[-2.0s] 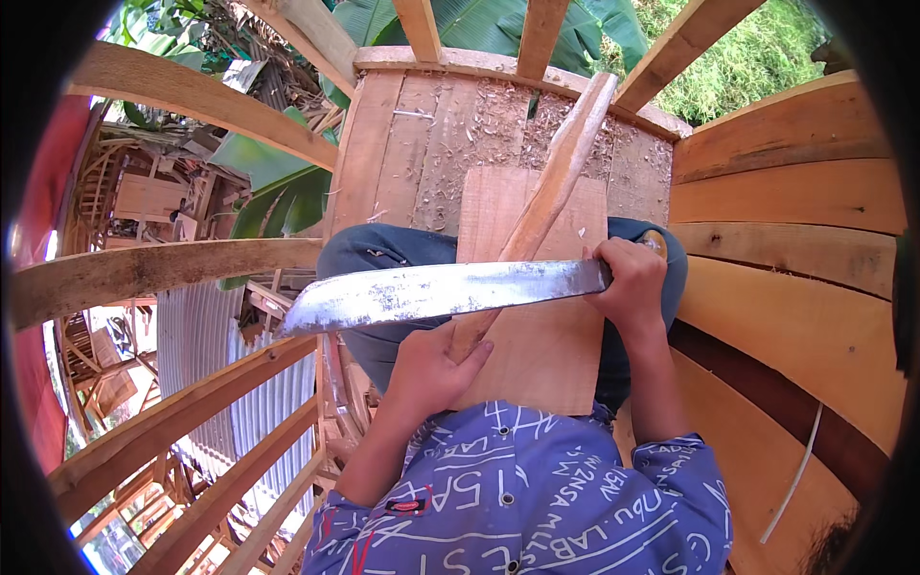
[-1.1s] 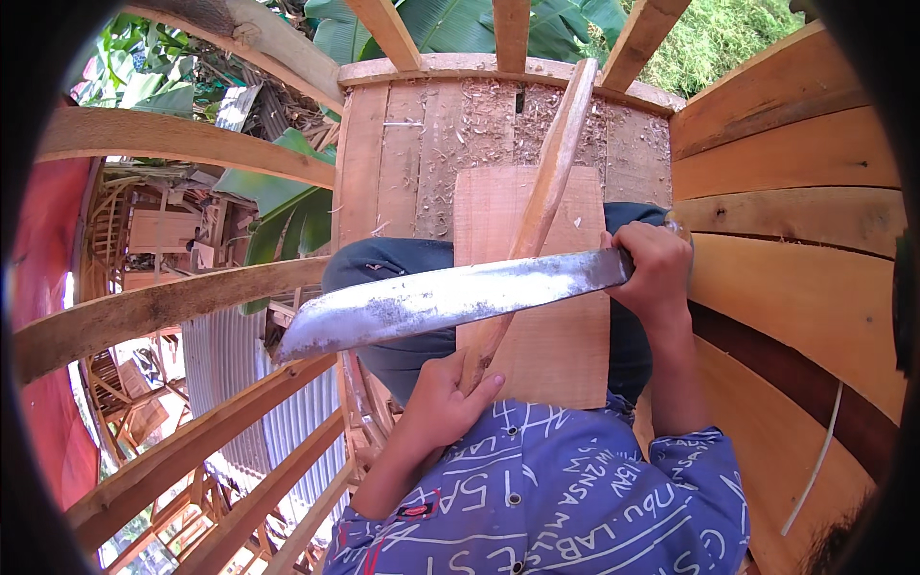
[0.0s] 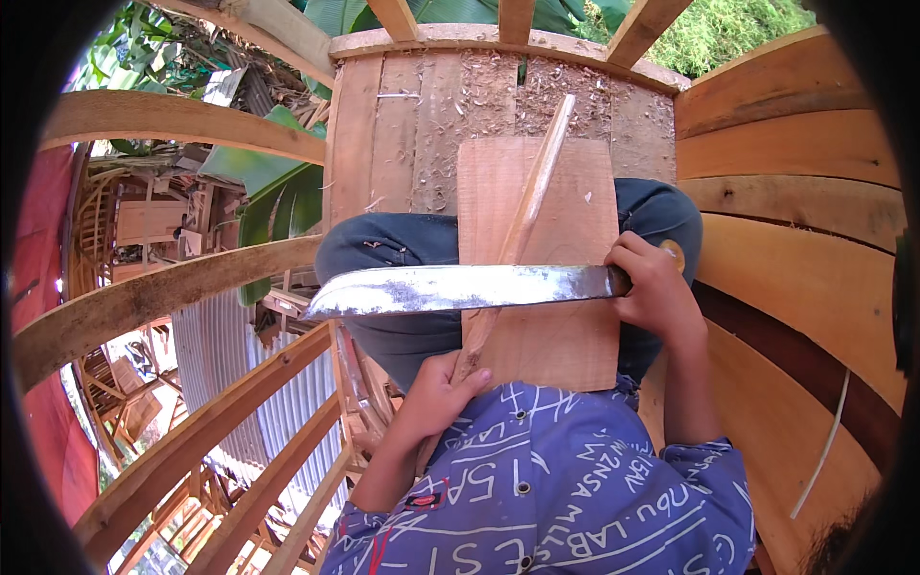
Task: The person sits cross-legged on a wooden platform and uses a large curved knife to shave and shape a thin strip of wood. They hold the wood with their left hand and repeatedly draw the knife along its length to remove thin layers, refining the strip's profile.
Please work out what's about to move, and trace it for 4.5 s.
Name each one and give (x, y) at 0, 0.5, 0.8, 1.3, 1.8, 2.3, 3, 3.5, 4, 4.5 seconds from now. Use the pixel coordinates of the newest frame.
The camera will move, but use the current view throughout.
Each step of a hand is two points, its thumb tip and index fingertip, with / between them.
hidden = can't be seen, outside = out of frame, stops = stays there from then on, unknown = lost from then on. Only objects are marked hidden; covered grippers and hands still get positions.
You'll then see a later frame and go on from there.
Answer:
large curved steel knife: (486, 286) (495, 285) (465, 269) (474, 265) (477, 243) (501, 182) (506, 271) (529, 191) (498, 260) (493, 263)
long wooden strip: (510, 254) (484, 225) (466, 202) (514, 216) (525, 208) (529, 215) (538, 213) (494, 227) (531, 207) (548, 211)
left hand: (488, 372)/(482, 373) (471, 371)/(463, 364) (466, 346)/(450, 342) (492, 364)/(473, 364) (506, 356)/(486, 355) (503, 357)/(482, 363) (492, 353)/(470, 350) (465, 378)/(449, 373) (493, 347)/(473, 342) (501, 342)/(466, 343)
right hand: (615, 283)/(613, 266) (629, 267)/(624, 250) (603, 271)/(609, 261) (613, 258)/(624, 249) (618, 256)/(631, 250) (643, 241)/(657, 241) (637, 248)/(654, 253) (660, 232)/(671, 232) (613, 277)/(623, 263) (619, 268)/(631, 263)

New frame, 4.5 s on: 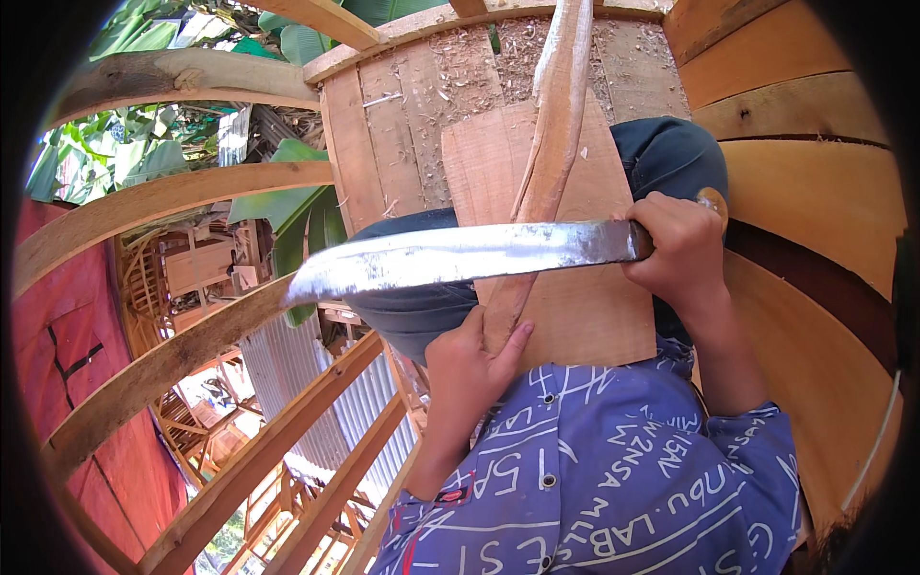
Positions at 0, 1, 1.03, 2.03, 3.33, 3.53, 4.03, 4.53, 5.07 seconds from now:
large curved steel knife: (496, 249) (508, 206) (503, 205) (507, 232) (538, 125) (541, 128) (554, 130) (553, 143) (563, 151)
long wooden strip: (546, 180) (556, 168) (555, 166) (525, 179) (531, 251) (527, 261) (535, 259) (530, 267) (525, 270)
left hand: (523, 326)/(491, 331) (528, 321)/(499, 324) (529, 319)/(500, 321) (515, 316)/(489, 320) (490, 386)/(478, 393) (486, 388)/(477, 395) (482, 391)/(474, 400) stops
right hand: (633, 225)/(643, 218) (647, 182)/(664, 179) (641, 187)/(657, 184) (649, 191)/(663, 185) (591, 205)/(605, 217) (580, 208)/(602, 228) (594, 207)/(609, 230) (590, 224)/(605, 243) (594, 222)/(607, 235)

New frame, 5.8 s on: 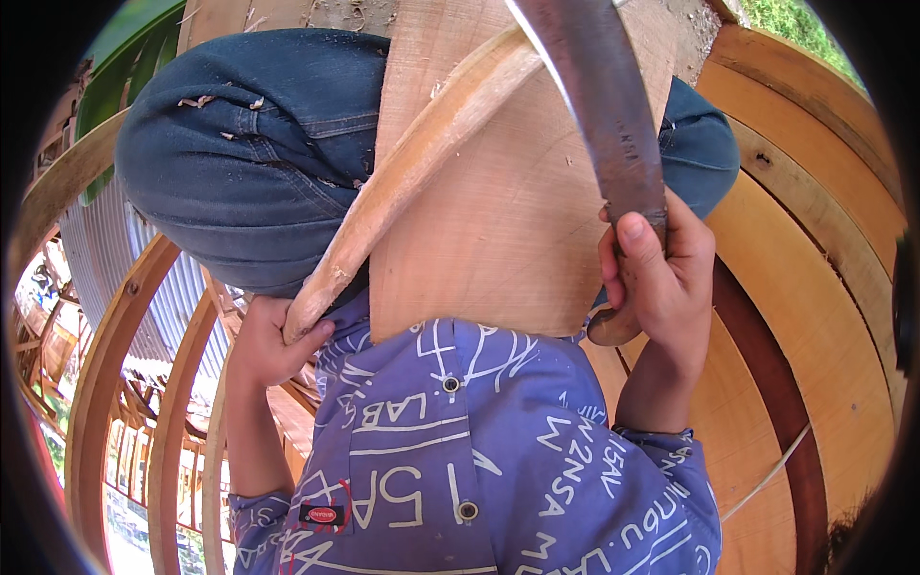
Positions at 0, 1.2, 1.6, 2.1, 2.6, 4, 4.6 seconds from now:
large curved steel knife: (601, 79) (643, 7) outside (424, 27) outside outside outside
long wooden strip: (417, 158) (425, 162) (444, 132) (445, 124) (459, 134) (403, 94) (508, 90)
left hand: (328, 326)/(313, 334) (352, 283)/(335, 276) (346, 287)/(336, 278) (333, 307)/(319, 304) (342, 305)/(327, 304) (324, 268)/(311, 288) (369, 344)/(348, 352)
right hand: (619, 206)/(604, 213) (617, 175)/(612, 177) (636, 180)/(641, 175) (605, 187)/(618, 162) (685, 152)/(698, 151) (667, 184)/(669, 187) (738, 244)/(742, 267)

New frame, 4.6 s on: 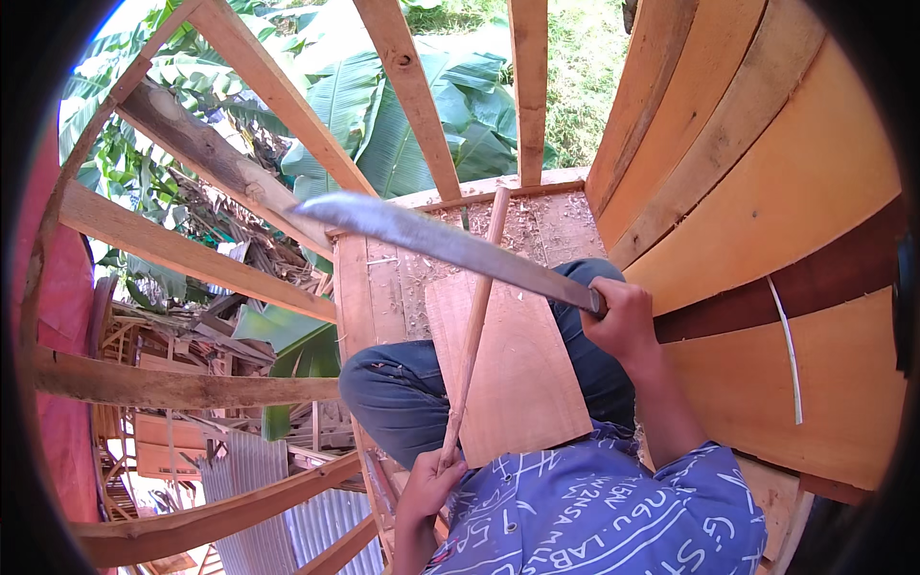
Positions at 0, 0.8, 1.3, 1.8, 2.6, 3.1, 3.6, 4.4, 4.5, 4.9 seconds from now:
large curved steel knife: (467, 252) (517, 158) (456, 254) (475, 206) (461, 243) (448, 254) (497, 204) (540, 177) (543, 171) (454, 334)
long wooden strip: (473, 333) (487, 332) (469, 334) (482, 356) (485, 348) (485, 352) (484, 353) (477, 343) (469, 344) (465, 352)
left hand: (465, 464)/(456, 476) (458, 467)/(452, 479) (458, 458)/(449, 477) (460, 474)/(451, 490) (458, 478)/(448, 486) (457, 482)/(449, 489) (450, 478)/(442, 480) (427, 470)/(421, 473) (425, 464)/(418, 468) (430, 463)/(423, 464)
right hand: (587, 300)/(601, 304) (592, 270)/(605, 278) (573, 267)/(583, 266) (583, 259)/(591, 259) (582, 293)/(588, 289) (570, 301)/(578, 298) (598, 271)/(604, 269) (585, 274)/(603, 288) (583, 278)/(600, 289) (568, 302)/(582, 302)

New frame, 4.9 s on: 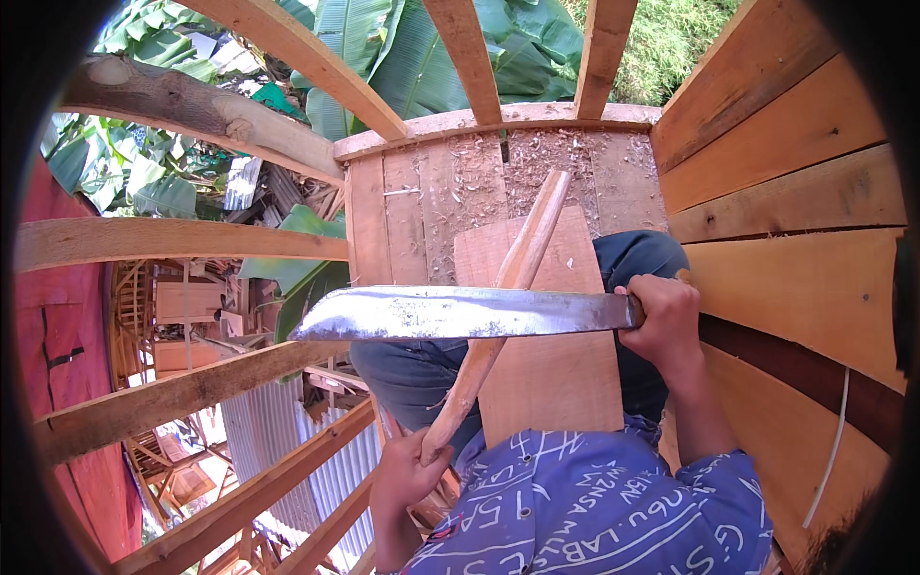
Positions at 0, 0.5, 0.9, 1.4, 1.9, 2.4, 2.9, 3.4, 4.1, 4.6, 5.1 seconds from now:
large curved steel knife: (486, 312) (466, 301) (455, 296) (475, 273) (459, 305) (472, 286) (541, 108) (548, 194) (546, 279) (554, 252) (562, 245)
long wooden strip: (496, 323) (501, 307) (475, 316) (488, 307) (476, 300) (487, 306) (476, 300) (503, 344) (531, 346) stops
left hand: (446, 452)/(439, 450) (447, 449)/(432, 454) (443, 452)/(431, 456) (444, 446)/(432, 451) (440, 450)/(430, 449) (453, 451)/(443, 451) (452, 460)/(443, 464) (463, 451)/(446, 446) (474, 448)/(454, 455) stops
right hand: (629, 293)/(645, 298) (625, 299)/(641, 307) (610, 317)/(623, 320) (634, 313)/(644, 314) (633, 304)/(641, 305) (629, 278)/(645, 287) (656, 244)/(668, 251) (644, 271)/(656, 277) (610, 340)/(655, 326) (612, 321)/(662, 317) (609, 325)/(658, 322)

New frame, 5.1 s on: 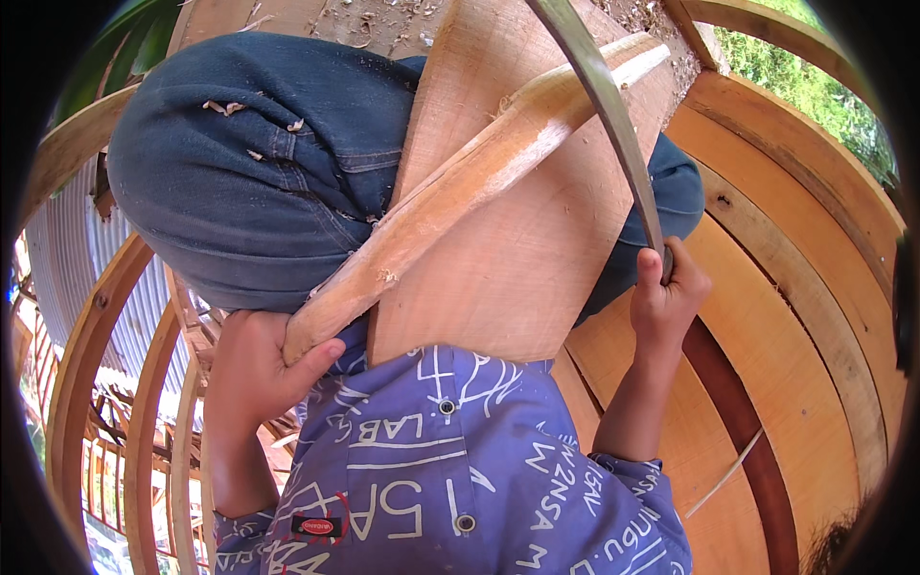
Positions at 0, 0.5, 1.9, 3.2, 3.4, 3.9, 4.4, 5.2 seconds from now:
large curved steel knife: (601, 89) (561, 97) (535, 96) (675, 99) (581, 99) (567, 117) (624, 104) (666, 111)
long wooden strip: (460, 187) (448, 183) (443, 185) (433, 170) (426, 170) (381, 174) (381, 165) (386, 160)
left hand: (342, 348)/(292, 356) (338, 347)/(293, 356) (339, 343)/(296, 358) (336, 341)/(293, 369) (334, 342)/(289, 370) (320, 352)/(278, 382) (318, 356)/(272, 388) (319, 348)/(273, 382)
right hand: (627, 248)/(652, 263) (620, 247)/(646, 257) (602, 251)/(638, 256) (665, 211)/(671, 236) (625, 223)/(644, 239) (617, 222)/(646, 235) (637, 205)/(666, 241) (654, 191)/(667, 228)

